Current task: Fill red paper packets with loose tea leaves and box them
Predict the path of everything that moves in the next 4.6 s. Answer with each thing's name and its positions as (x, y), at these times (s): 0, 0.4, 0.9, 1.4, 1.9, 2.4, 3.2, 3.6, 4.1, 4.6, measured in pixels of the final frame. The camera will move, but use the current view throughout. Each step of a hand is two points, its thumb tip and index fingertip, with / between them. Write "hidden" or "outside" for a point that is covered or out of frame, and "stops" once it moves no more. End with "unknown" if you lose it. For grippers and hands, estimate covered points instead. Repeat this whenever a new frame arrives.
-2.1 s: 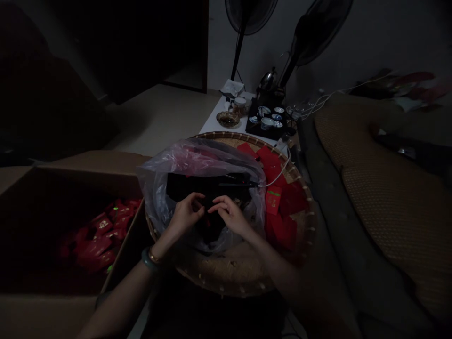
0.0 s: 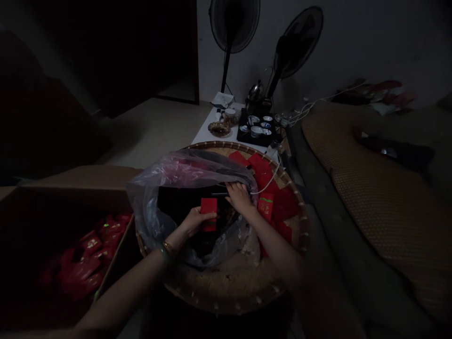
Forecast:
red tea packet: (209, 214) (207, 211) (218, 213) (218, 214) (219, 214) (220, 216) (220, 217) (220, 214) (219, 213) (217, 222)
left hand: (218, 214)/(217, 210) (217, 212)/(215, 208) (225, 214)/(224, 211) (226, 219)/(224, 214) (226, 218)/(223, 213) (228, 220)/(224, 214) (228, 221)/(225, 215) (227, 223)/(224, 217) (227, 223)/(223, 218) (216, 203)/(219, 210)
right hand: (228, 197)/(224, 180) (230, 202)/(225, 187) (226, 204)/(223, 195) (227, 203)/(223, 193) (227, 205)/(223, 194) (226, 204)/(223, 196) (226, 204)/(223, 197) (228, 199)/(226, 186) (225, 195)/(223, 195) (218, 204)/(219, 207)

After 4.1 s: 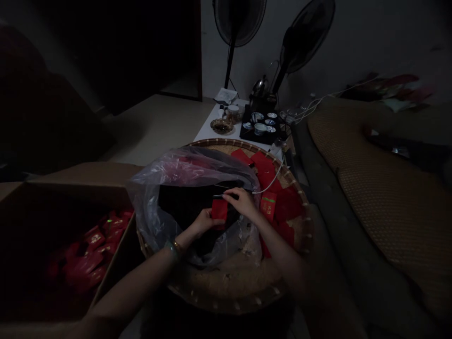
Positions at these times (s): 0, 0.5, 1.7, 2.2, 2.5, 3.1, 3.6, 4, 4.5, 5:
red tea packet: (220, 213) (217, 221) (187, 211) hidden hidden hidden hidden hidden hidden hidden
red tea packet: hidden hidden hidden hidden hidden (212, 213) (211, 219) (210, 219) (207, 220) (205, 220)
left hand: (227, 223)/(223, 217) (216, 203)/(219, 210) unknown
right hand: (225, 194)/(224, 194) (219, 203)/(219, 206) (189, 216)/(190, 201) (215, 209)/(210, 207) (220, 212)/(216, 210) (221, 209)/(222, 197) (220, 214)/(219, 201) (221, 212)/(220, 205) (218, 216)/(217, 216) (212, 224)/(207, 220)

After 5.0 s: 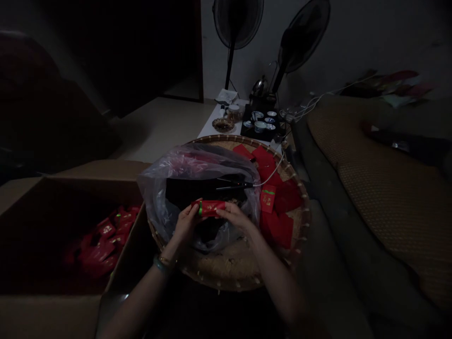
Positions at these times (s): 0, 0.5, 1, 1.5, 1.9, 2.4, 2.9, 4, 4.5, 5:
red tea packet: (210, 208) (210, 211) (210, 213) (185, 202) (184, 205) (191, 205) (189, 209) (189, 212) (199, 211) (205, 205)
left hand: (200, 205)/(203, 200) (199, 205)/(204, 203) (208, 220)/(212, 205) (193, 205)/(184, 195) (195, 206)/(176, 191) (198, 208)/(190, 194) (188, 206)/(192, 199) (188, 204)/(189, 202) (198, 205)/(202, 204) (207, 202)/(209, 192)
right hand: (216, 211)/(211, 208) (220, 204)/(212, 207) (215, 203)/(204, 214) (213, 216)/(211, 199) (198, 210)/(193, 199) (202, 210)/(199, 204) (212, 203)/(212, 200) (225, 197)/(221, 194) (225, 195)/(222, 193) (220, 187)/(213, 187)

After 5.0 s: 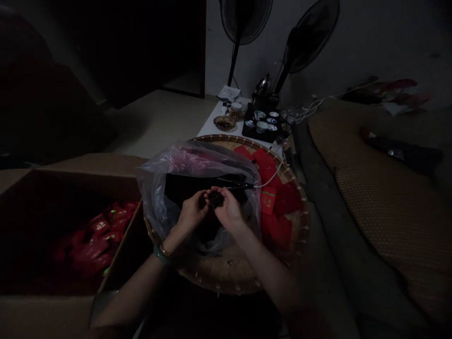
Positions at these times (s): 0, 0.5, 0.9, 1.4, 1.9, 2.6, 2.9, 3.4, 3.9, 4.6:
red tea packet: (206, 205) (204, 209) (205, 209) (205, 209) (203, 209) (205, 211) (205, 214) (211, 219) (212, 218) (212, 211)
left hand: (207, 203)/(210, 192) (205, 204)/(204, 196) (203, 205)/(209, 199) (201, 205)/(208, 203) (202, 204)/(203, 195) (201, 203)/(202, 186) (208, 214)/(208, 199) (215, 223)/(210, 218) (217, 226)/(216, 221) (221, 214)/(220, 209)
right hand: (222, 187)/(215, 188) (223, 187)/(213, 189) (220, 191)/(211, 190) (219, 190)/(207, 193) (212, 211)/(206, 203) (210, 215)/(205, 215) (216, 210)/(212, 209) (214, 202)/(216, 206) (213, 204)/(214, 206) (230, 185)/(228, 185)

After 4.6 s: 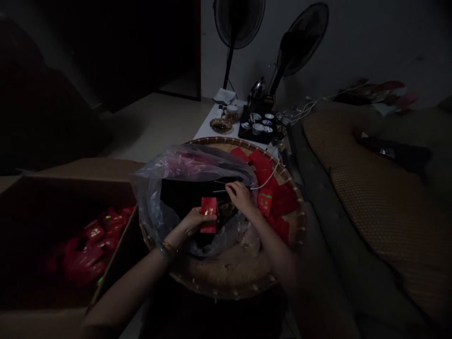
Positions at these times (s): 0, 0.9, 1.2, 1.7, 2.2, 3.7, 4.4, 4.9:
red tea packet: (208, 215) (205, 222) (207, 221) (207, 220) (198, 207) (202, 212) (209, 202) (220, 207)
left hand: (218, 217)/(217, 212) (208, 217)/(207, 213) (208, 219)/(206, 215) (208, 213)/(208, 211) (206, 213)/(202, 207) (209, 216)/(208, 214) (216, 204)/(213, 202) (227, 206)/(223, 205)
right hand: (227, 188)/(224, 188) (213, 208)/(208, 206) (210, 212)/(209, 204) (208, 213)/(213, 215) (222, 203)/(219, 202) (220, 199)/(219, 195) (228, 190)/(224, 179) (226, 193)/(222, 187)

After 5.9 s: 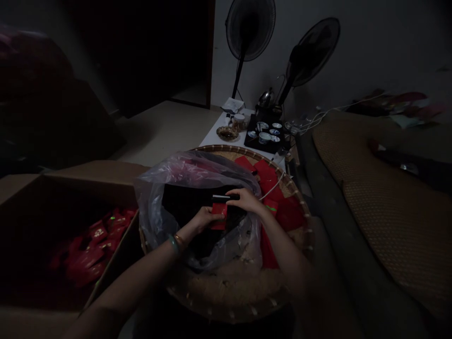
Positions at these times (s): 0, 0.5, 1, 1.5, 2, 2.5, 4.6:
red tea packet: (219, 215) (217, 213) (214, 221) (206, 223) (207, 226) hidden hidden
left hand: (226, 216)/(223, 215) (225, 216)/(222, 215) (221, 224)/(219, 222) (208, 211)/(208, 210) (194, 207)/(198, 206) (190, 202)/(192, 194) unknown
right hand: (227, 202)/(224, 195) (227, 198)/(225, 192) (214, 204)/(215, 203) (214, 211)/(213, 215) (210, 218)/(215, 219) (191, 206)/(186, 201) (219, 211)/(219, 199)

